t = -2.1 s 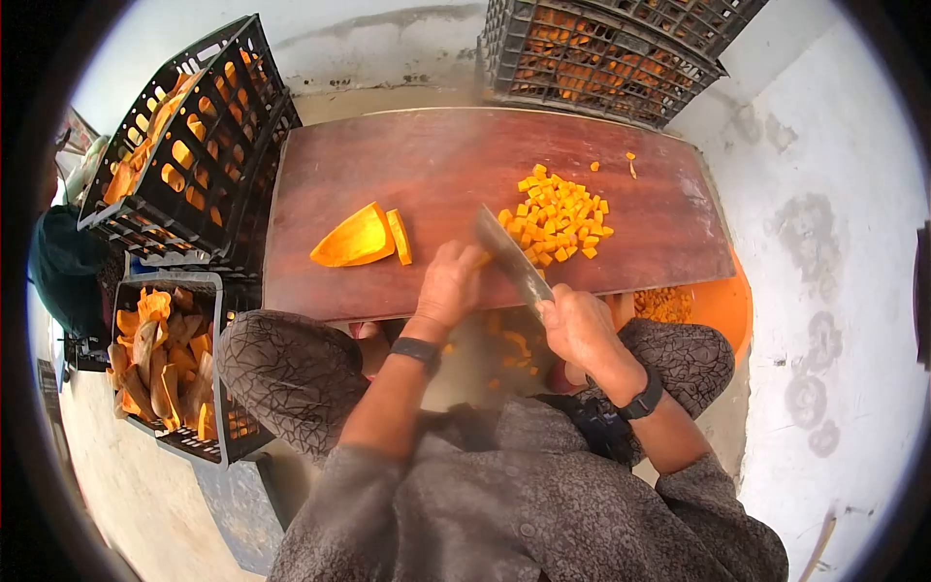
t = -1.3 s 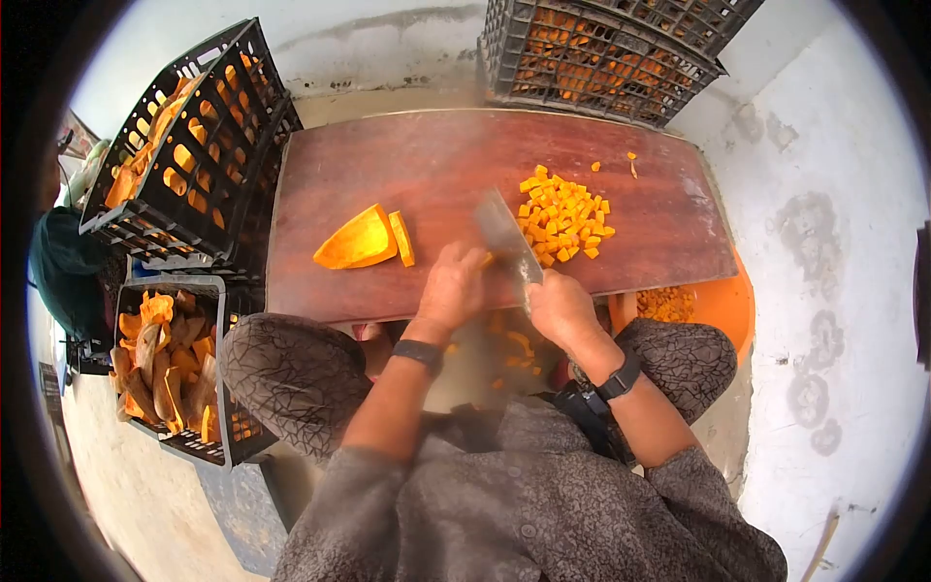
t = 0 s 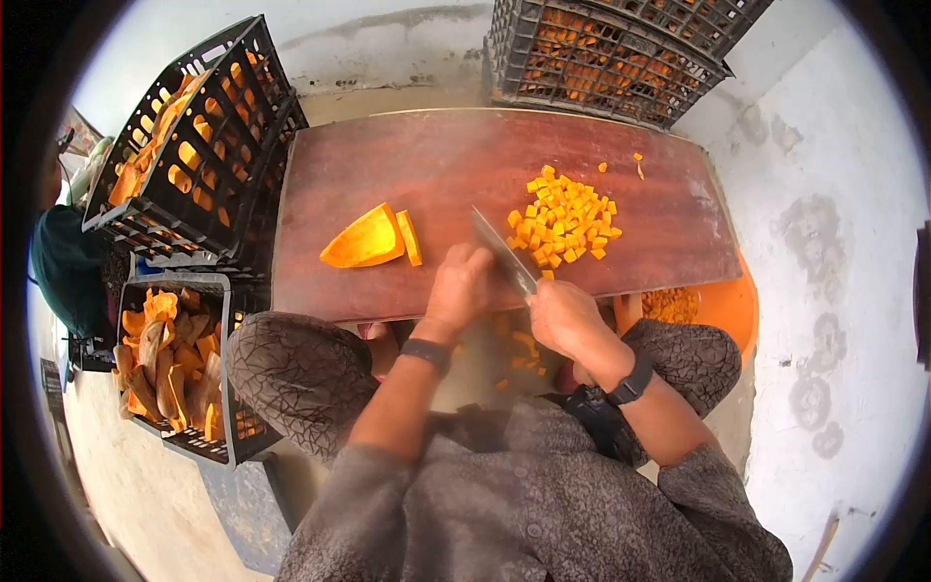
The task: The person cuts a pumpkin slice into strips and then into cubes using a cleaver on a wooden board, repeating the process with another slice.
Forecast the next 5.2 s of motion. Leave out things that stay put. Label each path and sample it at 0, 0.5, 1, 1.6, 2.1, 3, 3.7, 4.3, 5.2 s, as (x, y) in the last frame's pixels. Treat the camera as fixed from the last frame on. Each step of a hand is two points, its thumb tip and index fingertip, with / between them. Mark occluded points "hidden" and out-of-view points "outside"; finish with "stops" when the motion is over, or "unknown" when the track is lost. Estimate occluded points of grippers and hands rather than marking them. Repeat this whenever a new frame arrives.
steel cleaver: (503, 252) (521, 240) (517, 257) (499, 259) (529, 229) (531, 240) (532, 243) (517, 253) (510, 252)
long pumpkin strip: (409, 237) (409, 237) (409, 237) (409, 237) (409, 237) (407, 227) (472, 251) (480, 262) (482, 258)
left hand: (480, 270)/(489, 261) (481, 271)/(487, 259) (481, 270)/(486, 263) (477, 269)/(483, 266) (483, 266)/(491, 251) (425, 259)/(414, 238) (469, 270)/(464, 243) (468, 281)/(475, 258) (469, 275)/(471, 253)
right hand: (532, 304)/(542, 305) (542, 290)/(553, 294) (547, 306)/(562, 309) (534, 315)/(537, 314) (549, 277)/(551, 286) (555, 287)/(563, 291) (553, 289)/(565, 293) (545, 301)/(560, 302) (543, 303)/(553, 303)

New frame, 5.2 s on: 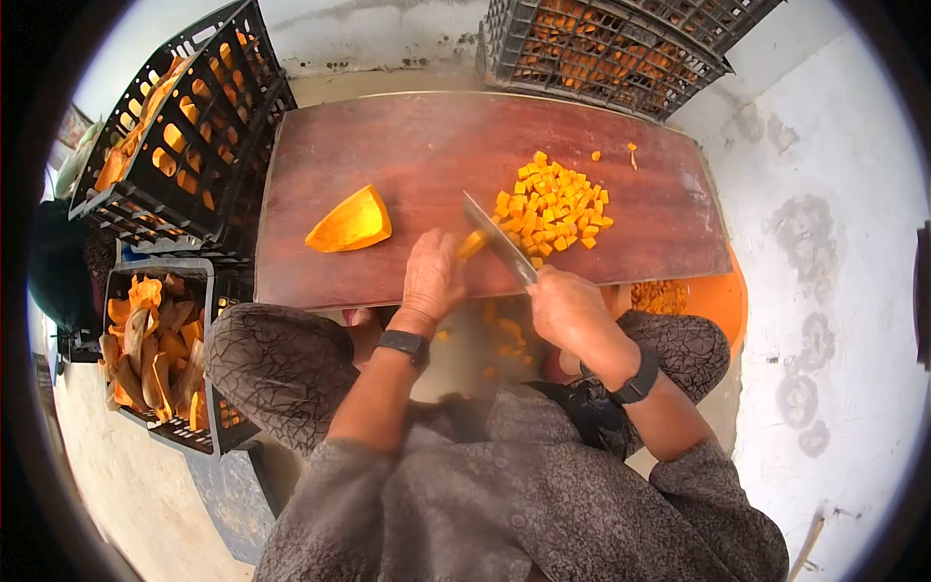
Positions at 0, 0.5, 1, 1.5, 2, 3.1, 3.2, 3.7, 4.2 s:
steel cleaver: (499, 239) (507, 221) (501, 243) (491, 240) (501, 214) (481, 236) (475, 232) (500, 215) (489, 244)
right hand: (532, 292)/(542, 292) (528, 269)/(537, 266) (533, 296)/(548, 298) (525, 294)/(536, 296) (522, 267)/(531, 266) (517, 297)/(521, 297) (509, 290)/(513, 290) (522, 269)/(534, 271) (522, 300)/(534, 299)

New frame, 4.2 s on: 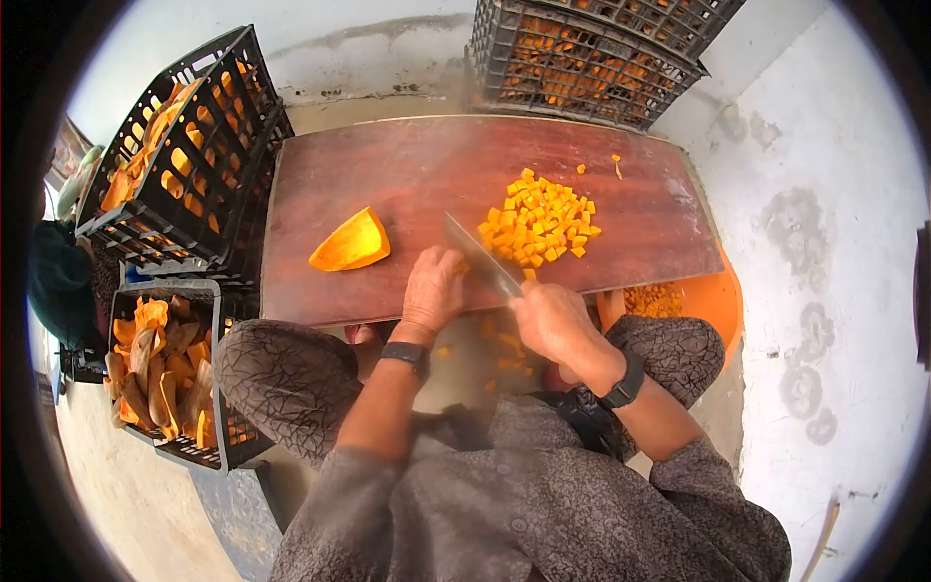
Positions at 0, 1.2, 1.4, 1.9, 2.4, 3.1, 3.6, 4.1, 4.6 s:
steel cleaver: (482, 256) (480, 243) (478, 248) (476, 249) (473, 232) (468, 251) (505, 240) (497, 242) (513, 237)
left hand: (456, 273)/(461, 261) (455, 274)/(457, 258) (455, 274)/(458, 260) (454, 272)/(458, 263) (454, 269)/(459, 263) (438, 259)/(439, 252) (344, 240)/(328, 218) (349, 251)/(333, 240) (365, 244)/(345, 249)
right hand: (516, 306)/(527, 306) (509, 289)/(523, 290) (510, 294)/(523, 293) (505, 299)/(512, 301) (497, 276)/(502, 280) (497, 297)/(512, 303) (526, 282)/(536, 287) (524, 281)/(532, 287) (538, 279)/(543, 279)

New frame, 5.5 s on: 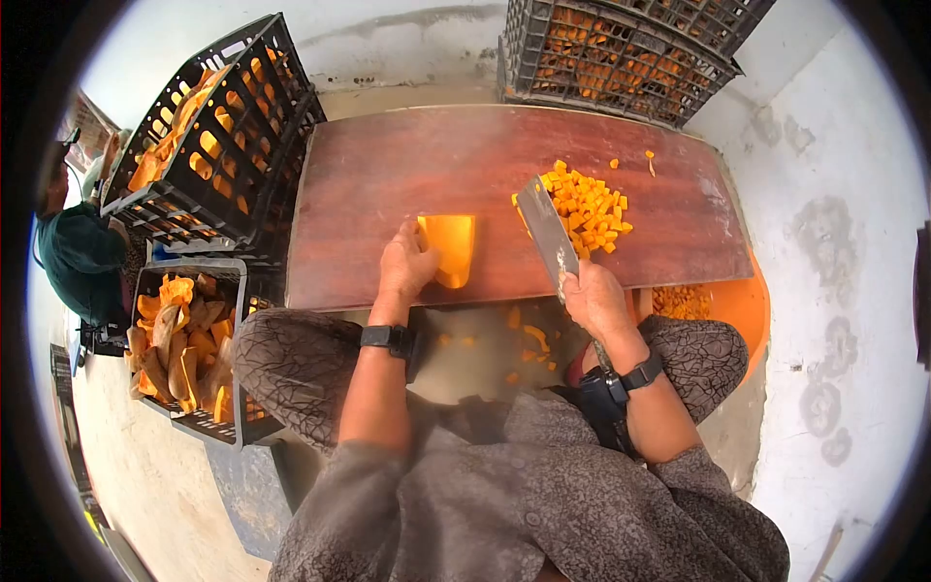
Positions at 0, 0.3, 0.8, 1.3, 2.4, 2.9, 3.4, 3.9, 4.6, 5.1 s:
steel cleaver: (545, 228) (547, 228) (548, 229) (515, 234) (501, 230) (497, 225) (502, 227) (497, 230) (483, 220) (477, 205)
large pumpkin wedge: (442, 249) (461, 247) (466, 244) (477, 251) stops
left hand: (432, 247)/(420, 226) (447, 248)/(439, 221) (459, 269)/(457, 219) (462, 277)/(466, 231) (470, 277)/(465, 232) (469, 272)/(468, 236) (475, 274)/(472, 229) (475, 270)/(467, 228) stops
right hand: (564, 276)/(573, 276) (565, 276)/(574, 276) (563, 277)/(572, 278) (543, 283)/(557, 286) (533, 278)/(549, 283) (529, 269)/(547, 274) (531, 274)/(546, 277) (527, 278)/(539, 278) (522, 267)/(525, 270) (506, 251)/(517, 255)

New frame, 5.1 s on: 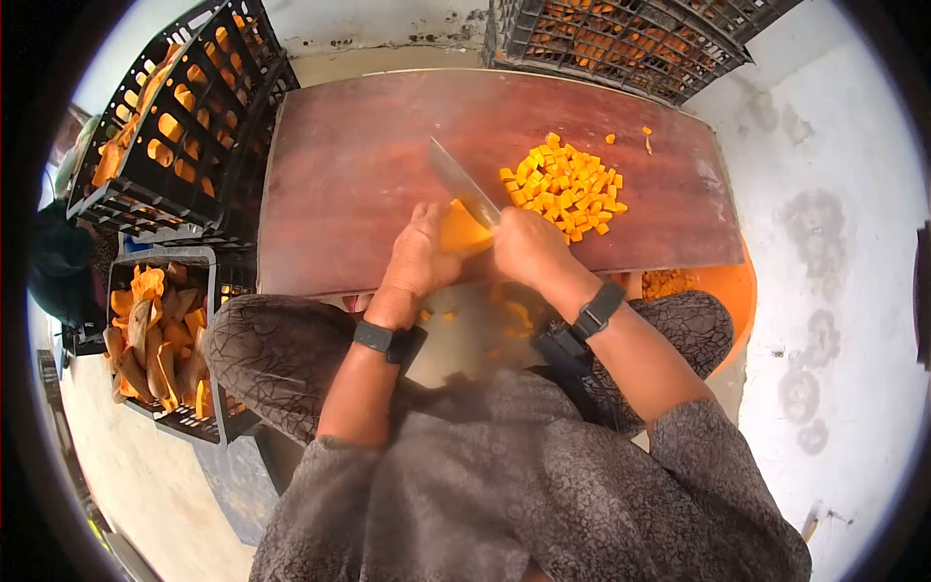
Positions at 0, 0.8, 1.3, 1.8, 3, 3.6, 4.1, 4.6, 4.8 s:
steel cleaver: (464, 183) (475, 200) (478, 207) (470, 204) (469, 203) (460, 193) (478, 185) (476, 213) (474, 213)
left hand: (461, 251)/(448, 208) (459, 253)/(447, 207) (461, 250)/(448, 208) (454, 255)/(449, 230) (484, 260)/(459, 220) (456, 254)/(448, 240) (459, 249)/(446, 228) (461, 250)/(447, 227) (462, 245)/(457, 215)
right hand: (496, 235)/(507, 238) (515, 252)/(531, 253) (518, 259)/(533, 261) (513, 250)/(527, 253) (503, 261)/(517, 264) (493, 245)/(504, 247) (517, 241)/(533, 240) (518, 266)/(533, 265) (513, 266)/(528, 266)

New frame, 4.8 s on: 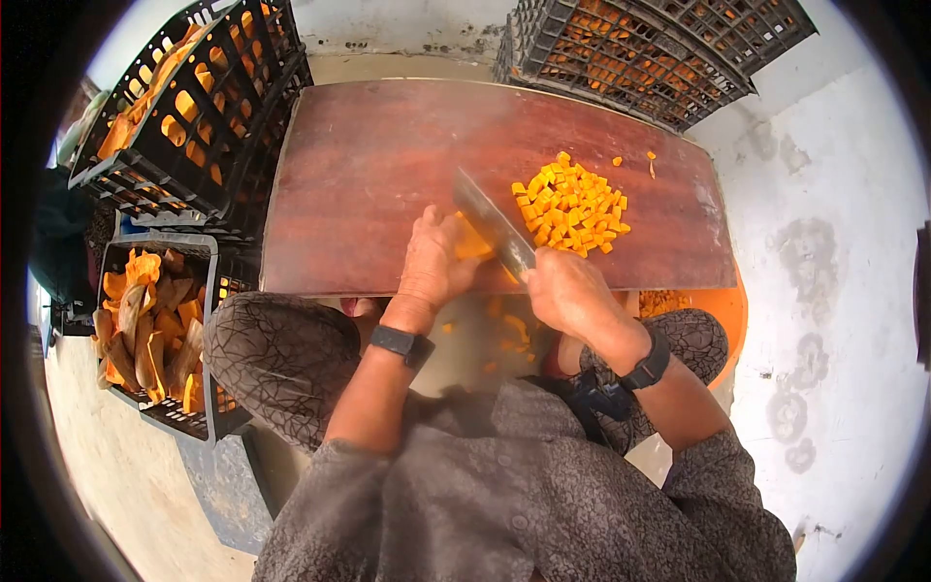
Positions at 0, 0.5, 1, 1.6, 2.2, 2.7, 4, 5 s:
steel cleaver: (493, 223) (505, 220) (512, 233) (518, 231) (507, 230) (509, 230) (491, 220) (477, 210)
thin pumpkin strip: (511, 272) (511, 272) (500, 233) (512, 228) (528, 220) stops
left hand: (476, 254)/(473, 224) (469, 257)/(464, 234) (452, 256)/(440, 236) (453, 266)/(444, 244) (475, 265)/(466, 245) (477, 262)/(467, 242) stops
right hand: (528, 277)/(541, 277) (535, 271)/(548, 273) (541, 283)/(554, 283) (544, 281)/(554, 283) (538, 288)/(553, 288) (540, 285)/(554, 287) (532, 277)/(537, 278) (512, 270)/(515, 269)

